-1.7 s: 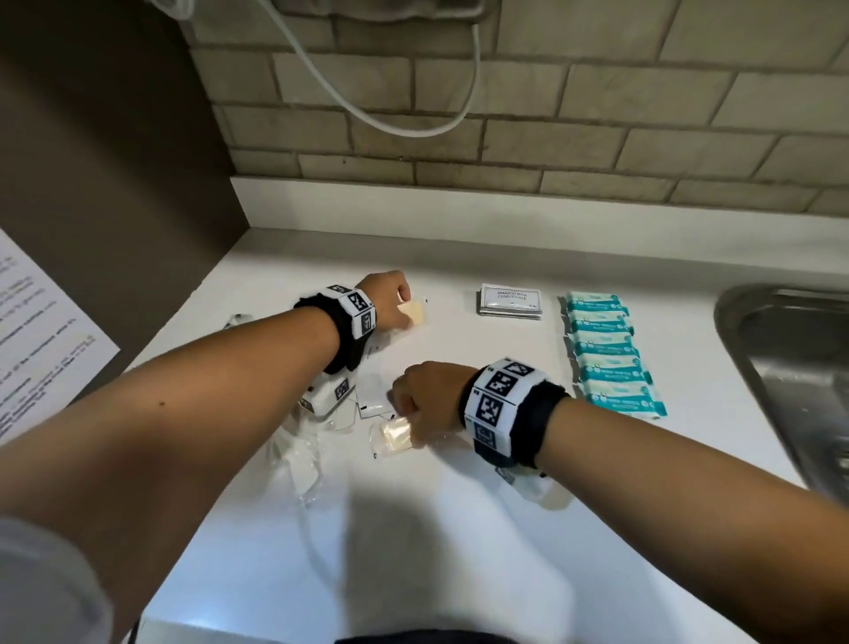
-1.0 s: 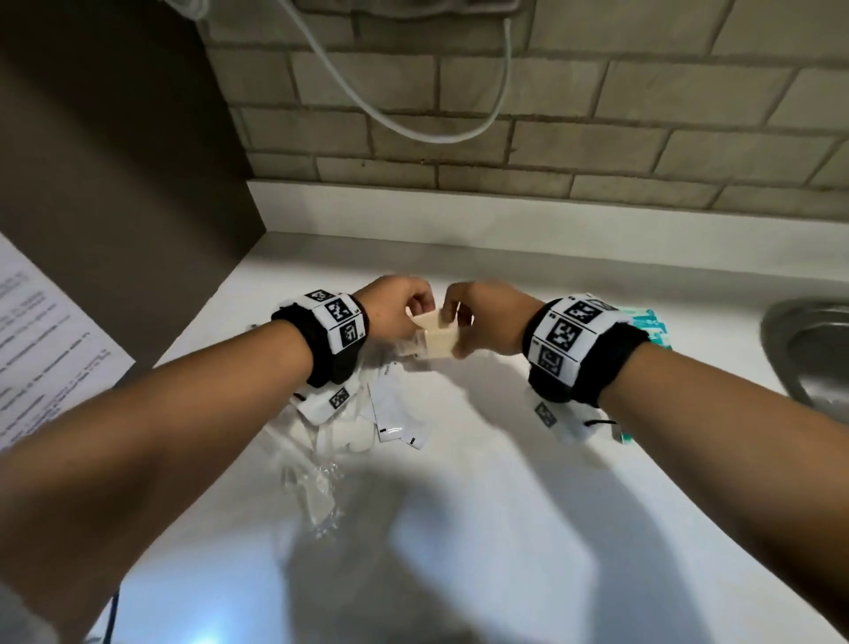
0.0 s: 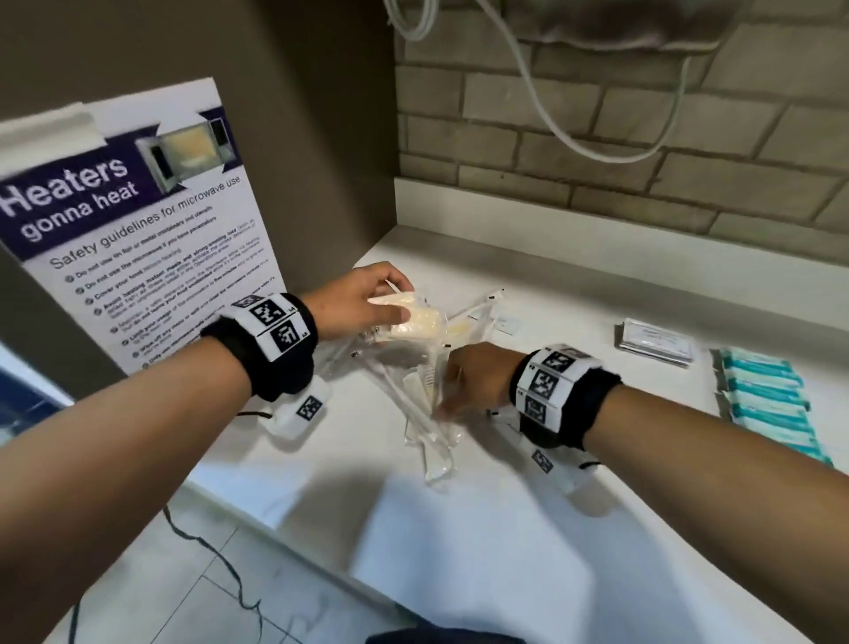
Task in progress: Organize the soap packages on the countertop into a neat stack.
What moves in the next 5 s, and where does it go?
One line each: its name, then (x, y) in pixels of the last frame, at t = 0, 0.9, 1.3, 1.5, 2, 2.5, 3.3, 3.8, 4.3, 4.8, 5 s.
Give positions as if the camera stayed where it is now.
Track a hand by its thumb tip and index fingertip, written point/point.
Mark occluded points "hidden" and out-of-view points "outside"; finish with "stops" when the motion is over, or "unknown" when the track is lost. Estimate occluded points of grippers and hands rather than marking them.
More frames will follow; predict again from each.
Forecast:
stack of wrapped cream soaps: (407, 319) (392, 303) (396, 286) (409, 272) (422, 260) (410, 259) (551, 345) (634, 456) (643, 479) (639, 480) (636, 480)
wrapped cream soap: hidden (387, 386) (418, 358) (444, 328) (442, 320) (430, 322) hidden hidden hidden hidden hidden
left hand: (409, 319)/(412, 297) (394, 300)/(395, 280) (392, 282)/(396, 265) (405, 269)/(407, 251) (420, 258)/(422, 241) (407, 256)/(409, 239) (548, 334)/(561, 322) (636, 495)/(637, 433) (627, 499)/(641, 463) (615, 487)/(615, 465) (615, 499)/(617, 467)
right hand: (432, 417)/(452, 401) (387, 409)/(399, 384) (426, 365)/(433, 372) (462, 322)/(464, 332) (445, 329)/(441, 313) (442, 321)/(424, 311) (557, 382)/(579, 338) (635, 487)/(655, 456) (657, 515)/(654, 471) (649, 506)/(649, 483) (648, 507)/(648, 481)

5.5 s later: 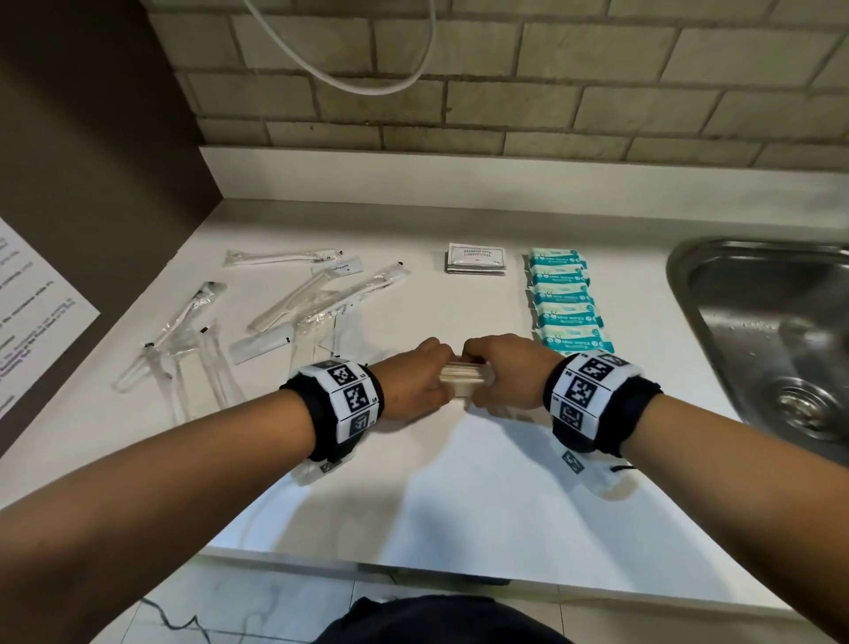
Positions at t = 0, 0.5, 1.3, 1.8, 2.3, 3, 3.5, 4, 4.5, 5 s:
stack of wrapped cream soaps: (464, 378) (467, 323) (471, 277) (473, 278) (473, 289) stops
left hand: (451, 389)/(447, 369) (460, 338)/(451, 313) (464, 291)/(449, 275) (471, 289)/(450, 274) (464, 304)/(462, 291) (463, 306)/(465, 286) (466, 311)/(465, 291) (464, 307)/(464, 289) (465, 309)/(465, 293) (465, 306)/(461, 281)
right hand: (474, 400)/(466, 375) (479, 343)/(478, 323) (479, 294)/(494, 293) (488, 293)/(495, 299) (482, 310)/(493, 302) (483, 308)/(478, 287) (480, 317)/(476, 293) (480, 295)/(480, 278) (477, 294)/(474, 291) (485, 299)/(486, 280)

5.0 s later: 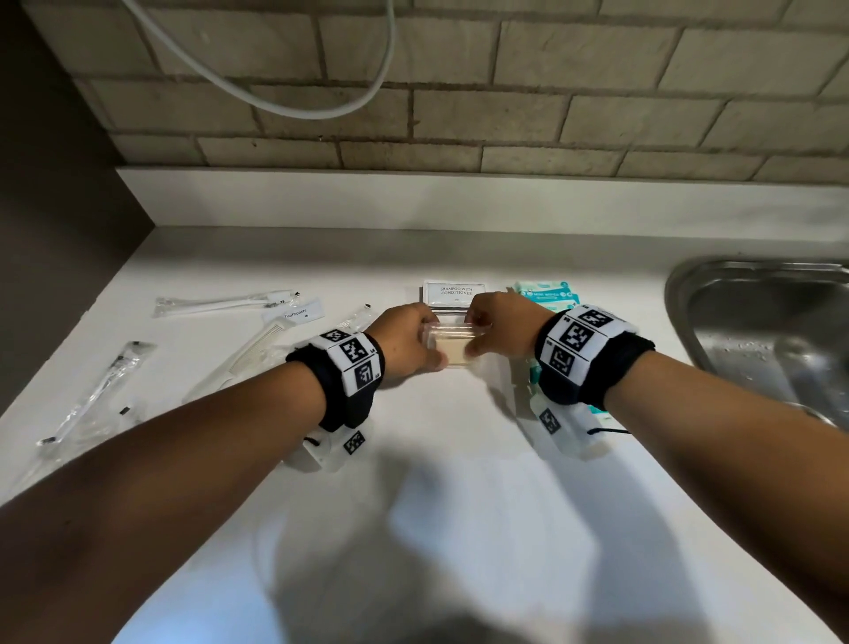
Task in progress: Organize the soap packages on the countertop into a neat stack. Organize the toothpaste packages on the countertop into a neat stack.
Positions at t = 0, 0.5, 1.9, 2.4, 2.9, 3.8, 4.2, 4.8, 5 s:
stack of white toothpaste sachets: (300, 313) (300, 313) (300, 313) hidden hidden (260, 296) (204, 342) (218, 337) (215, 321)
white toothpaste sachet: hidden hidden hidden hidden hidden (295, 380) (240, 329) (197, 299) (196, 313)
left hand: (446, 361)/(439, 329) (455, 348)/(430, 314) (451, 340)/(434, 326) (357, 301)/(350, 291) (307, 310)/(302, 287) (266, 295)/(267, 282) (216, 310)/(237, 312) (198, 342)/(209, 320) (207, 331)/(221, 301)
right hand: (468, 353)/(468, 327) (475, 343)/(484, 315) (479, 338)/(473, 328) (411, 320)/(422, 299) (299, 400)/(291, 360) (304, 368)/(306, 352) (257, 303)/(270, 306) (208, 288)/(208, 283) (229, 327)/(217, 323)

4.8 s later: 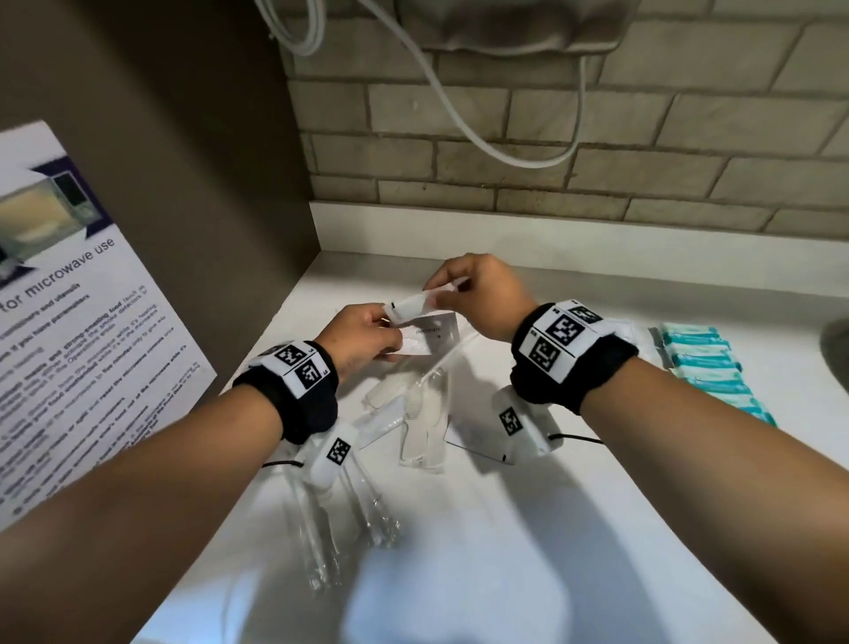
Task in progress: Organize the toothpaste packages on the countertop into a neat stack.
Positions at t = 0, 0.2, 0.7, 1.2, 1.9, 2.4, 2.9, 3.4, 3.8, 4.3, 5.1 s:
stack of white toothpaste sachets: (414, 343) (413, 329) (423, 334) (427, 319) (412, 321) (399, 328) (350, 333) (344, 334) (349, 339) (363, 360) (341, 340)
white toothpaste sachet: (478, 440) (478, 440) (478, 440) (478, 440) (459, 422) (429, 391) (396, 399) (365, 406) (387, 373) (394, 362) hidden
white toothpaste sachet: (379, 421) (379, 421) (379, 421) (379, 421) (379, 421) (379, 421) (379, 421) (379, 421) (379, 421) (379, 421) (376, 396)
left hand: (397, 345)/(410, 327) (406, 337)/(422, 312) (416, 322)/(428, 306) (414, 321)/(434, 298) (394, 324)/(404, 305) (381, 330)/(391, 310) (331, 336)/(343, 316) (325, 337)/(339, 319) (328, 342)/(344, 309) (368, 348)/(377, 341) (326, 334)/(334, 316)
right hand: (430, 298)/(427, 295) (436, 333)/(429, 329) (459, 331)/(448, 330) (435, 315)/(448, 299) (462, 454)/(464, 407) (434, 394)/(438, 394) (369, 425)/(364, 428) (372, 406)/(363, 405) (385, 370)/(382, 360) (366, 335)/(368, 339) (379, 376)/(382, 396)

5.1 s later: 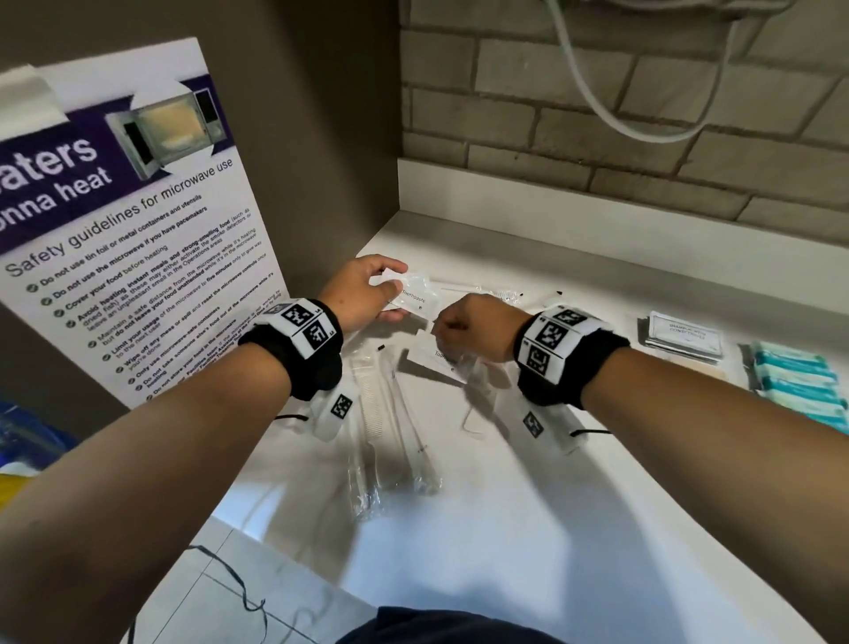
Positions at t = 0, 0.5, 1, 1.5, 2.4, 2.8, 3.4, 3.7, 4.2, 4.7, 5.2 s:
stack of white toothpaste sachets: (411, 293) (452, 311) (602, 396) (640, 469) (647, 478) (648, 480) (661, 457) (682, 437) (665, 433) stops
white toothpaste sachet: (435, 355) (480, 317) hidden hidden hidden hidden hidden hidden hidden hidden hidden
left hand: (399, 285)/(409, 270) (441, 290)/(459, 291) (605, 401)/(625, 386) (642, 481)/(642, 456) (640, 478)/(625, 465) (645, 477)/(626, 468) (660, 462)/(648, 425) (682, 437)/(661, 401) (672, 429)/(657, 409) (687, 450)/(669, 404) (674, 443)/(674, 414)
right hand: (443, 334)/(443, 353) (476, 290)/(472, 295) (616, 433)/(623, 394) (673, 495)/(661, 459) (702, 523)/(691, 487) (703, 519)/(688, 486) (710, 492)/(722, 471) (731, 467)/(745, 466) (717, 458)/(719, 456) (700, 466)/(696, 427) (705, 460)/(702, 433)

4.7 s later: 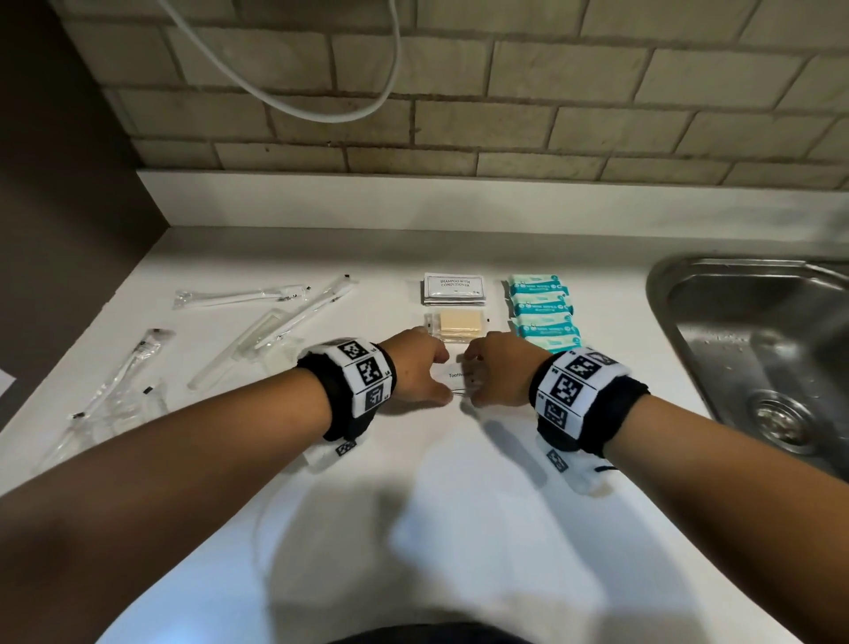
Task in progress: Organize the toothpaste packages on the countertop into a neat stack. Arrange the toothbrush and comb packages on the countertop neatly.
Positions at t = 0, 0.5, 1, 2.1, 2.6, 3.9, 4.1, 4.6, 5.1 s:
stack of white toothpaste sachets: (452, 376) (458, 374) (460, 371) (474, 369) stops
clear-wrapped toothbrush: (305, 311) (305, 311) (305, 311) (305, 311) (297, 290) (115, 352) (158, 402) (50, 344) (54, 424)
clear-wrapped white comb: (277, 390) (277, 390) (277, 390) (277, 390) (266, 358) (204, 326) (187, 331) (216, 340) (93, 399)
left hand: (454, 390)/(444, 353) (447, 387)/(450, 360) (445, 383)/(442, 366) (311, 290)/(304, 272) (297, 288)/(300, 277) (152, 370)/(112, 376) (200, 427)/(143, 435) (85, 351)/(83, 375) (113, 450)/(54, 467)
right hand: (464, 400)/(466, 366) (470, 394)/(470, 370) (471, 378)/(477, 373) (267, 387)/(302, 364) (293, 385)/(298, 374) (226, 371)/(245, 334) (245, 359)/(220, 316) (270, 371)/(268, 355) (116, 455)/(167, 397)

